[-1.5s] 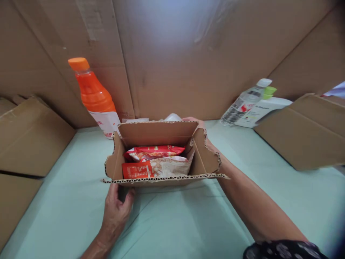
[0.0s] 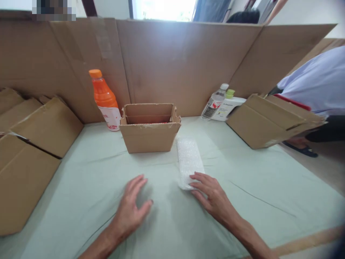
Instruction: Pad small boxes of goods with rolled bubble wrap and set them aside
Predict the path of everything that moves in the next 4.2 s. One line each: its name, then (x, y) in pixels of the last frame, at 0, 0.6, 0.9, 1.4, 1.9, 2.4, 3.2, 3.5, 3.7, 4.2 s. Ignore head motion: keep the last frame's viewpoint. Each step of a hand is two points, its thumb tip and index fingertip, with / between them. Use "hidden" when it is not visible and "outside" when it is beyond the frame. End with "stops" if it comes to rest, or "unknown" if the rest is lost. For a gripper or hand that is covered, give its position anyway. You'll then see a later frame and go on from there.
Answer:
bubble wrap strip: (190, 163) (170, 199) (170, 203) (149, 209) (151, 183) (150, 179) (142, 208) (137, 199) (142, 221) (138, 229)
left hand: (141, 192)/(139, 174) (147, 242)/(147, 216) (153, 236)/(155, 209) outside/(143, 243) (129, 225)/(131, 198) (135, 217)/(145, 211) (132, 229)/(138, 212) (130, 221)/(135, 204) (126, 231)/(132, 211) (124, 234)/(128, 204)
right hand: (196, 195)/(189, 185) (181, 168)/(180, 164) (179, 179)/(173, 175) (157, 181)/(151, 171) (159, 203)/(154, 189) (160, 217)/(154, 207) (159, 227)/(151, 216) (152, 219)/(145, 213) (151, 222)/(146, 214) (148, 231)/(142, 221)

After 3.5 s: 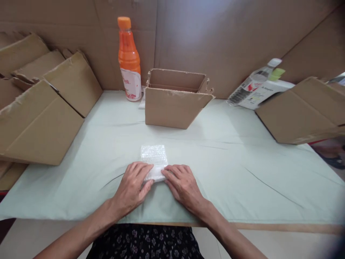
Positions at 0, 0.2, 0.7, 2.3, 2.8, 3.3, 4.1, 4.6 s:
cardboard box with red snack packets: (175, 99) (175, 99) (175, 99) (165, 133) (168, 137) (156, 134) (85, 80) (86, 79)
bubble wrap strip: (154, 164) (157, 180) (153, 185) (156, 152) (166, 149) (162, 139) (121, 98) (102, 78)
left hand: (149, 177)/(154, 166) (146, 183)/(151, 171) (143, 186)/(148, 165) (141, 160)/(152, 156) (138, 152)/(132, 140) (133, 157)/(128, 149) (112, 120)/(96, 109) (111, 120)/(98, 110)
right hand: (168, 180)/(161, 175) (167, 182)/(162, 176) (162, 188)/(159, 179) (170, 147)/(171, 153) (191, 162)/(192, 154) (178, 150)/(180, 146) unknown

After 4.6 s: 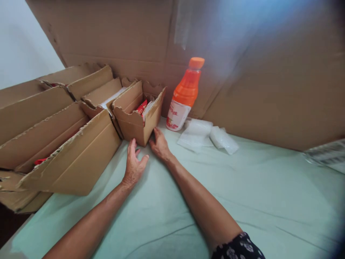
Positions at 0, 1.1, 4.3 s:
left hand: (146, 154)/(135, 138) (186, 245)/(195, 230) (185, 214)/(173, 192)

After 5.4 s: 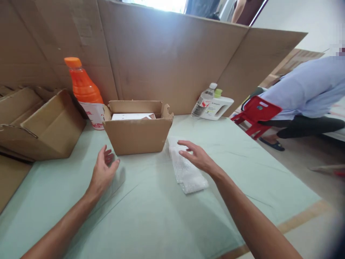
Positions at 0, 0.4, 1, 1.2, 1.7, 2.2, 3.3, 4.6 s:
bubble wrap strip: (187, 169) (187, 169) (146, 224) outside (118, 258) outside outside (101, 232)
left hand: (119, 159)/(109, 146) (126, 219)/(133, 203) (131, 245)/(148, 239) outside/(131, 251) outside outside outside (118, 239)/(126, 223)
right hand: (178, 152)/(175, 146) (182, 198)/(177, 190) (159, 179)/(157, 172) (151, 183)/(149, 171) (144, 183)/(138, 181) (125, 225)/(124, 209) (132, 205)/(129, 193) (141, 233)/(132, 229)

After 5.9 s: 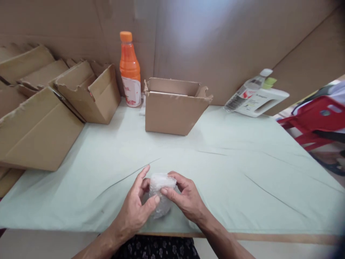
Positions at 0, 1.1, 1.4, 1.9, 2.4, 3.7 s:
cardboard box with white carton: (175, 107) (177, 112) (169, 133) (165, 133) (164, 134) (72, 135)
bubble wrap strip: (161, 191) (228, 81) (207, 112) (200, 127) hidden (92, 105)
left hand: (158, 196)/(149, 168) (158, 120)/(166, 120) (143, 159)/(158, 154) (144, 157)/(157, 158) (146, 159)/(160, 157) (78, 170)/(60, 164)
right hand: (161, 188)/(162, 185) (244, 74)/(247, 66) (213, 106)/(214, 99) (204, 119)/(209, 120) (190, 123)/(194, 127) (112, 133)/(113, 119)

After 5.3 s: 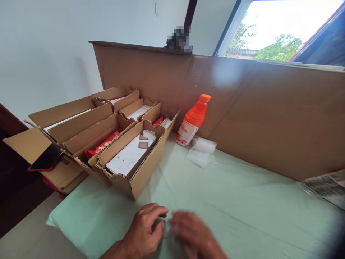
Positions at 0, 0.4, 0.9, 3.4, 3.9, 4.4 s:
bubble wrap strip: (149, 135) (149, 135) (151, 130) (209, 165) stops
bubble wrap strip: hidden hidden hidden (201, 119) (201, 147) (221, 142)
left hand: (159, 225)/(169, 217) (171, 211)/(178, 208) (172, 208)/(178, 205) unknown
right hand: (177, 238)/(166, 232) (149, 126)/(146, 127) (154, 121)/(152, 123) (210, 117)/(211, 117) (199, 155)/(196, 148) (227, 148)/(215, 135)

